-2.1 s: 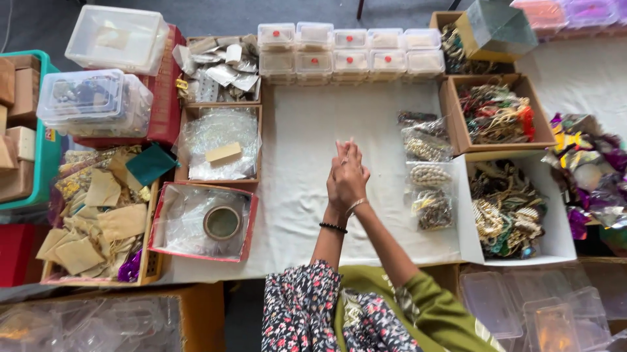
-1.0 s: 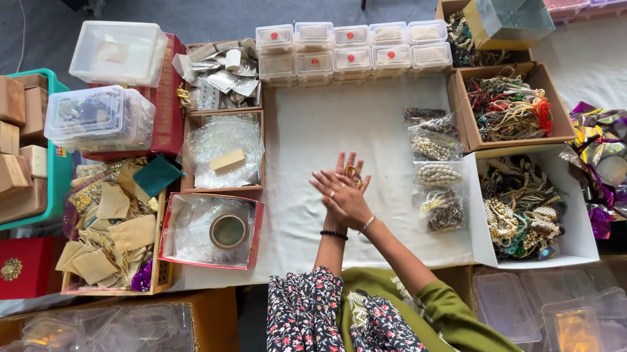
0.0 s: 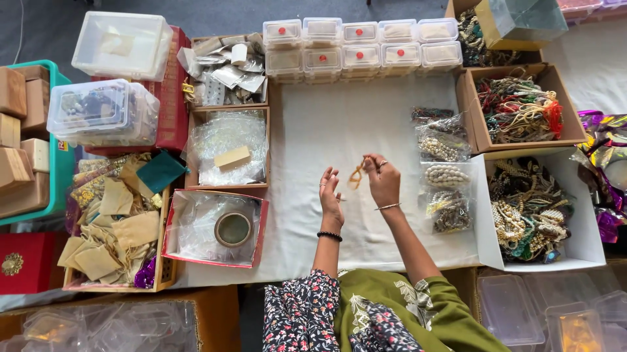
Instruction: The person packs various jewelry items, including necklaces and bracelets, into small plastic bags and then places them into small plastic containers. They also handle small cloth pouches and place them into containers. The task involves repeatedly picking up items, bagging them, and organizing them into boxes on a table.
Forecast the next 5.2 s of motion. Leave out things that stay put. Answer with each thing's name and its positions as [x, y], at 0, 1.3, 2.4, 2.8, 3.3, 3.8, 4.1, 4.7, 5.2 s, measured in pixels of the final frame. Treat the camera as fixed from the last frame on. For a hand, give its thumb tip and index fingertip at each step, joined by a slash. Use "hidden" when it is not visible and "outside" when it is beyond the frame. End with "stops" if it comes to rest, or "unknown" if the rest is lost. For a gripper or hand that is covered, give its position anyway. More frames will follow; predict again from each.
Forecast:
gold chain necklace: [356, 176] [365, 179] [383, 161] [381, 180] [362, 165] [372, 180] [365, 168] [361, 170] [365, 176]
left hand: [334, 177]/[331, 167] [348, 223]/[350, 203] [363, 173]/[368, 178] [362, 165]/[378, 169] [336, 160]/[355, 150] [366, 172]/[377, 186] [355, 165]/[372, 157] [369, 175]/[370, 164] [358, 181]/[358, 185]
right hand: [366, 158]/[365, 158] [356, 185]/[352, 165] [407, 142]/[399, 148] [379, 168]/[379, 162] [375, 176]/[375, 147] [381, 172]/[378, 166] [371, 173]/[375, 171] [368, 180]/[371, 176] [382, 169]/[379, 168]

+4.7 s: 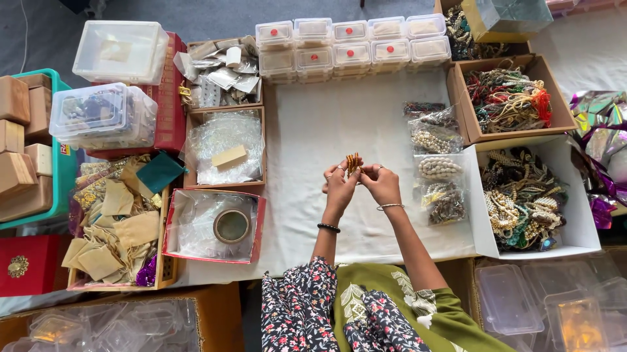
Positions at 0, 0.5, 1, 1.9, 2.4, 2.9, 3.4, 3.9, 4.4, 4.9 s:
gold chain necklace: [353, 164] [357, 170] [348, 166] [357, 185] [354, 183] [362, 184] [354, 183] [360, 184] [356, 185] [329, 202]
left hand: [360, 169]/[361, 157] [351, 176]/[351, 180] [340, 165]/[344, 160] [365, 183]/[366, 184] [355, 181]/[353, 175] [258, 190]/[256, 187] [221, 212]/[210, 210] [209, 207]/[204, 210] [221, 208]/[211, 203] [224, 184]/[226, 184]
right hand: [360, 174]/[363, 170] [372, 162]/[370, 161] [369, 168]/[368, 166] [363, 181]/[358, 176] [363, 183]/[359, 178] [369, 181]/[369, 176] [360, 180]/[361, 175] [366, 181]/[366, 176] [359, 182]/[361, 176] [331, 201]/[326, 187]

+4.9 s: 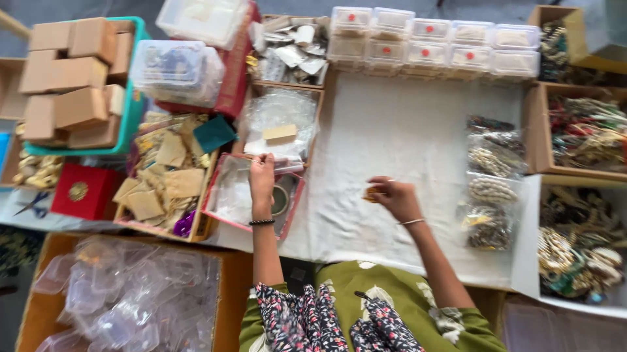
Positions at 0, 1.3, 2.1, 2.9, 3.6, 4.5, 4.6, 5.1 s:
gold chain necklace: [371, 195] hidden [398, 209] hidden hidden [411, 201] [405, 209] [409, 209]
small clear plastic bag: [282, 163] [367, 182] [384, 183] [390, 192] [394, 191] [404, 181] [404, 181] [406, 174]
left hand: [270, 154]/[272, 155] [370, 185]/[364, 183] [386, 187]/[385, 186] [391, 193]/[385, 190] [392, 192]/[388, 190] [395, 183]/[395, 179] stops
right hand: [374, 193]/[372, 179] [390, 201]/[376, 189] [400, 206]/[394, 197] [416, 198]/[391, 187] [416, 198]/[400, 189] [409, 204]/[402, 186] [402, 210]/[397, 188] [417, 204]/[401, 175]

